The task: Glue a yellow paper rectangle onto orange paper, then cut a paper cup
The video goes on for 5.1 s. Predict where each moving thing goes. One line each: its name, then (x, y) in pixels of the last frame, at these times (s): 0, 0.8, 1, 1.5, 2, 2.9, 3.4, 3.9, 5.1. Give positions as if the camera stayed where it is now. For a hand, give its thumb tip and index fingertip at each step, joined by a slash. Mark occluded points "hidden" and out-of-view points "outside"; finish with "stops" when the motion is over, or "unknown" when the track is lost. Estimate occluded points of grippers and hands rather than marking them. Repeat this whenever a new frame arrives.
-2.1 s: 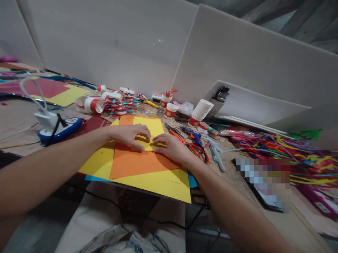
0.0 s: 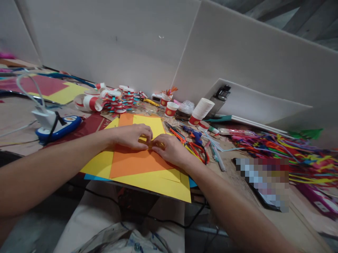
blue hot glue gun: (194, 135) (194, 135) (194, 135) (195, 134) (196, 133) (176, 139) (178, 141) (180, 142) (173, 141)
left hand: (147, 147)/(149, 146) (144, 142)/(144, 144) stops
right hand: (153, 148)/(152, 146) (162, 144)/(159, 145) (164, 143)/(160, 144) (176, 137)/(173, 138) (194, 136)/(195, 136) (178, 149)/(175, 143) (180, 150)/(178, 146) (183, 151)/(182, 150) (172, 151)/(174, 150)

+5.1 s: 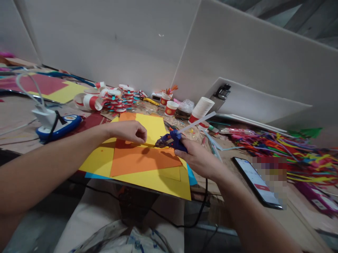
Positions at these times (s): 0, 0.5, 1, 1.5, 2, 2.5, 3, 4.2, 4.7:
blue hot glue gun: (172, 140) (172, 140) (161, 139) (159, 139) (148, 136) (158, 139) (147, 138) (185, 143) (190, 138)
left hand: (141, 143)/(142, 144) (141, 140)/(140, 143) (139, 140)/(139, 142) (137, 140)/(137, 142) stops
right hand: (171, 149)/(174, 149) (172, 150)/(175, 149) (161, 149)/(162, 146) (160, 150)/(160, 145) (149, 146)/(150, 142) (159, 149)/(158, 145) (149, 148)/(148, 143) (187, 151)/(185, 150) (194, 144)/(191, 144)

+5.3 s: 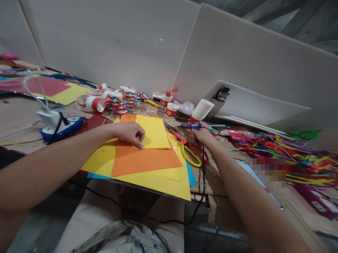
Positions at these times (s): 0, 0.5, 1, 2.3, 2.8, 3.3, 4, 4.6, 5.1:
folded yellow paper rectangle: (152, 132) (152, 133) (152, 133) (152, 133) (152, 133) (152, 133) (148, 132) (148, 129) (165, 119)
blue hot glue gun: (194, 127) (193, 135) stops
left hand: (141, 148)/(137, 144) (143, 146)/(138, 143) (141, 148)/(137, 143) (147, 149)/(151, 130) (143, 151)/(151, 129) (143, 151)/(152, 130) (140, 118)/(141, 115) (141, 115)/(141, 114) unknown
right hand: (192, 130)/(193, 134) (146, 158)/(148, 141) (164, 163)/(164, 149) (148, 167)/(148, 146) (162, 167)/(164, 150) (148, 166)/(151, 146) (143, 152)/(145, 144) (152, 144)/(152, 146) (201, 112)/(194, 114)

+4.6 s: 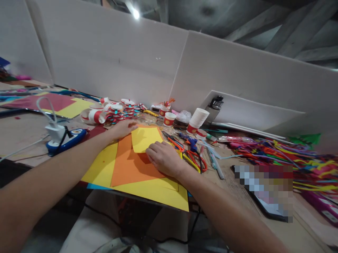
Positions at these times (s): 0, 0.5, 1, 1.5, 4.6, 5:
folded yellow paper rectangle: (147, 138) (163, 129) (156, 116) (152, 136) (147, 140) (147, 141)
blue hot glue gun: (191, 142) (191, 142) (191, 142) (191, 142) (175, 128) (170, 136)
right hand: (150, 153)/(150, 155) (195, 122)/(190, 123) (185, 124)/(185, 122) (156, 148)/(157, 134) (176, 139)/(176, 135) (171, 145)/(170, 140)

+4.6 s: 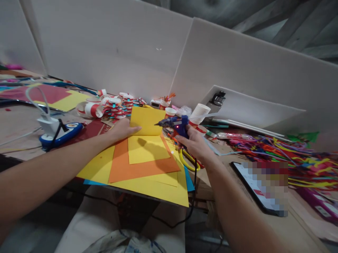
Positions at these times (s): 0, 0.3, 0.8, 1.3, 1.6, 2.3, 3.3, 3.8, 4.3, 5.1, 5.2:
blue hot glue gun: (176, 124) (170, 132) (170, 132) (166, 132) (168, 131) (156, 132) (142, 132) (156, 132) (143, 132) (155, 132) (149, 132)
left hand: (142, 129)/(142, 124) (142, 129)/(142, 124) (142, 128)/(141, 124) (141, 127)/(141, 122) (141, 127)/(142, 121) (143, 128)/(143, 123) (141, 121)/(141, 124) stops
right hand: (177, 135)/(176, 131) (171, 140)/(170, 136) (171, 141)/(171, 138) (168, 140)/(168, 136) (171, 139)/(170, 135) (157, 141)/(158, 134) (144, 143)/(145, 135) (157, 141)/(158, 136) (144, 139)/(146, 137) (155, 139)/(157, 136) (150, 141)/(151, 138)

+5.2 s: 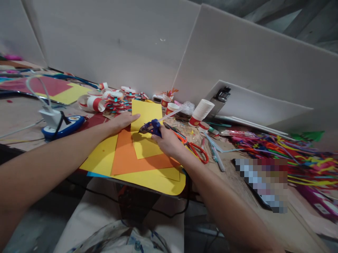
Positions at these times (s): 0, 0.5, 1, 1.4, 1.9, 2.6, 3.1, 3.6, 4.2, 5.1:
blue hot glue gun: (152, 127) (169, 127) (171, 126) (172, 126) (169, 127) (154, 130) (153, 129) (152, 131) (148, 129) (172, 129)
right hand: (153, 136)/(154, 133) (169, 133)/(170, 130) (171, 131)/(173, 130) (173, 133)/(176, 132) (168, 134)/(170, 132) (156, 137)/(158, 135) (152, 137)/(154, 134) (153, 139)/(154, 137) (149, 137)/(150, 134) (172, 135)/(174, 135)

